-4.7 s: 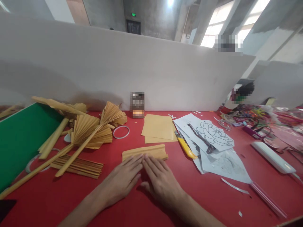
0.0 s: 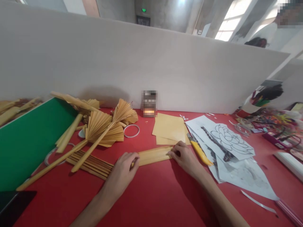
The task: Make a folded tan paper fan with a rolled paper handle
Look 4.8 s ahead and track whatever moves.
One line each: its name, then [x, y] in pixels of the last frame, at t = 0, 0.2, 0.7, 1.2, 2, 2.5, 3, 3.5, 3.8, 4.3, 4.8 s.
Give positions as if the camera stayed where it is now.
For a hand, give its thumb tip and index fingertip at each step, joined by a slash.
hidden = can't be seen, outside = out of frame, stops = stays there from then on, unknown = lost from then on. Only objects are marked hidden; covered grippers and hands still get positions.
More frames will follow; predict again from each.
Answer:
tan paper sheet with accordion pleats: [153, 155] [153, 156] [153, 155] [153, 155] [154, 155] [153, 155] [152, 158] [150, 148] [147, 146] [147, 154] [152, 154]
left hand: [137, 159]/[140, 162] [137, 159]/[140, 162] [137, 159]/[140, 162] [136, 161]/[139, 161] [149, 177]/[156, 162] [144, 179]/[152, 163] [139, 175]/[146, 166] [144, 157]/[147, 161] [148, 160]/[151, 155] [142, 156]/[143, 143] [143, 157]/[146, 157]
right hand: [170, 151]/[171, 157] [170, 150]/[172, 157] [170, 151]/[175, 157] [170, 153]/[176, 155] [173, 153]/[172, 153] [174, 169]/[167, 157] [162, 164]/[159, 165] [165, 158]/[169, 145] [147, 160]/[147, 150] [159, 158]/[153, 157] [161, 161]/[157, 159]

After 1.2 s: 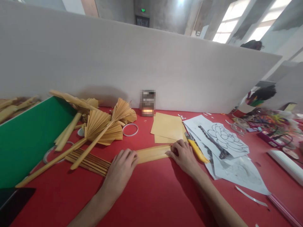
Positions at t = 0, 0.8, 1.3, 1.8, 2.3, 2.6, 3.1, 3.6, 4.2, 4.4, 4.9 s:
tan paper sheet with accordion pleats: [151, 153] [152, 153] [151, 153] [150, 156] [148, 146] [146, 144] [146, 151] [151, 151] [150, 153] stops
left hand: [135, 158]/[138, 158] [147, 174]/[154, 160] [143, 176]/[150, 161] [138, 173]/[145, 164] [143, 155]/[145, 159] [146, 158]/[150, 153] [141, 154]/[141, 141] [141, 154]/[144, 155] [143, 160]/[146, 161] [143, 159]/[146, 162] [141, 155]/[143, 157]
right hand: [168, 151]/[174, 153] [171, 151]/[170, 151] [172, 166]/[165, 155] [160, 162]/[157, 162] [163, 155]/[167, 143] [146, 157]/[146, 148] [157, 155]/[151, 154] [159, 158]/[155, 157] [158, 160]/[155, 163] [159, 158]/[157, 162] [160, 150]/[163, 154]

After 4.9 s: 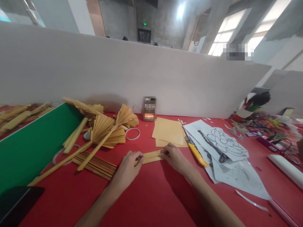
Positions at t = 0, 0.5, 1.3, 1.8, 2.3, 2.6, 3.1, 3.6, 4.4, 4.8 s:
tan paper sheet with accordion pleats: [151, 157] [151, 156] [151, 156] [151, 156] [151, 156] [149, 158] [150, 159] [145, 162] [146, 159] [149, 149]
left hand: [143, 157]/[145, 160] [139, 157]/[142, 159] [136, 162]/[146, 156] [143, 169]/[153, 156] [146, 171]/[153, 157] [136, 180]/[143, 165] [134, 182]/[142, 167] [145, 195]/[149, 174] [143, 166]/[149, 157] [138, 153]/[143, 149]
right hand: [161, 154]/[164, 157] [161, 151]/[165, 155] [167, 151]/[171, 155] [168, 151]/[170, 155] [156, 171]/[152, 160] [151, 175]/[151, 161] [167, 169]/[159, 161] [169, 178]/[171, 159] [153, 159]/[150, 160] [159, 152]/[156, 150]

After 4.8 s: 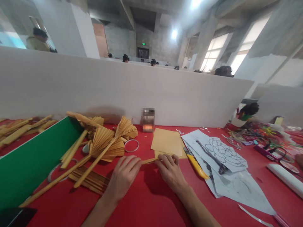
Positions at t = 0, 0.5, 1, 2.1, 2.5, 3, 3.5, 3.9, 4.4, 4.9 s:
tan paper sheet with accordion pleats: [149, 161] [148, 163] [148, 165] [150, 166] [150, 166] [150, 167] [152, 166] [154, 165] [154, 166] [151, 160]
left hand: [138, 166]/[143, 162] [140, 168]/[143, 168] [142, 169]/[145, 170] [140, 166]/[139, 170] [140, 165]/[138, 171] [139, 166]/[136, 173] [137, 178]/[154, 167] [146, 178]/[154, 166] [145, 178]/[154, 166] [136, 177]/[148, 162]
right hand: [159, 164]/[156, 162] [154, 166]/[153, 167] [156, 169]/[155, 172] [161, 160]/[164, 164] [161, 161]/[165, 164] [164, 161]/[166, 163] [163, 161]/[167, 163] [170, 159]/[169, 158] [164, 173]/[158, 165] [153, 180]/[157, 160]

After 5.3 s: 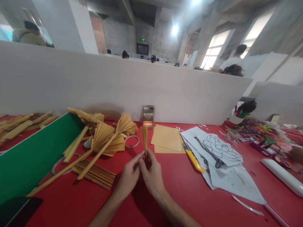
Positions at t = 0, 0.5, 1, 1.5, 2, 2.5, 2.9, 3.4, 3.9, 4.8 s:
tan paper sheet with accordion pleats: [145, 145] [149, 159] [151, 164] [151, 164] [153, 162] [155, 165] [155, 165] [155, 164] [155, 164] [154, 167]
left hand: [142, 161]/[146, 152] [140, 162]/[146, 156] [142, 167]/[145, 169] [140, 166]/[147, 168] [141, 160]/[141, 162] [140, 168]/[143, 172] [140, 167]/[141, 171] [139, 166]/[137, 167] [140, 167]/[136, 168] [144, 180]/[150, 162]
right hand: [142, 159]/[143, 149] [159, 162]/[154, 160] [160, 168]/[158, 169] [162, 165]/[160, 169] [166, 157]/[165, 162] [173, 166]/[170, 166] [174, 164]/[171, 168] [172, 160]/[174, 164] [172, 161]/[174, 164] [168, 178]/[159, 163]

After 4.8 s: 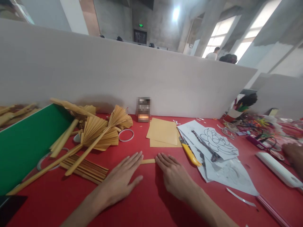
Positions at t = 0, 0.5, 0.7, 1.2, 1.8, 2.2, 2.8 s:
tan paper sheet with accordion pleats: [149, 161] [151, 160] [152, 159] [143, 164] stops
left hand: [138, 174]/[145, 156] [140, 177]/[145, 157] [140, 177]/[145, 157] [138, 117]/[140, 113] [142, 99]/[139, 105] [142, 102]/[139, 105] [140, 105]/[139, 104]
right hand: [163, 173]/[154, 158] [165, 170]/[159, 157] [170, 168]/[163, 157] [136, 170]/[136, 154] stops

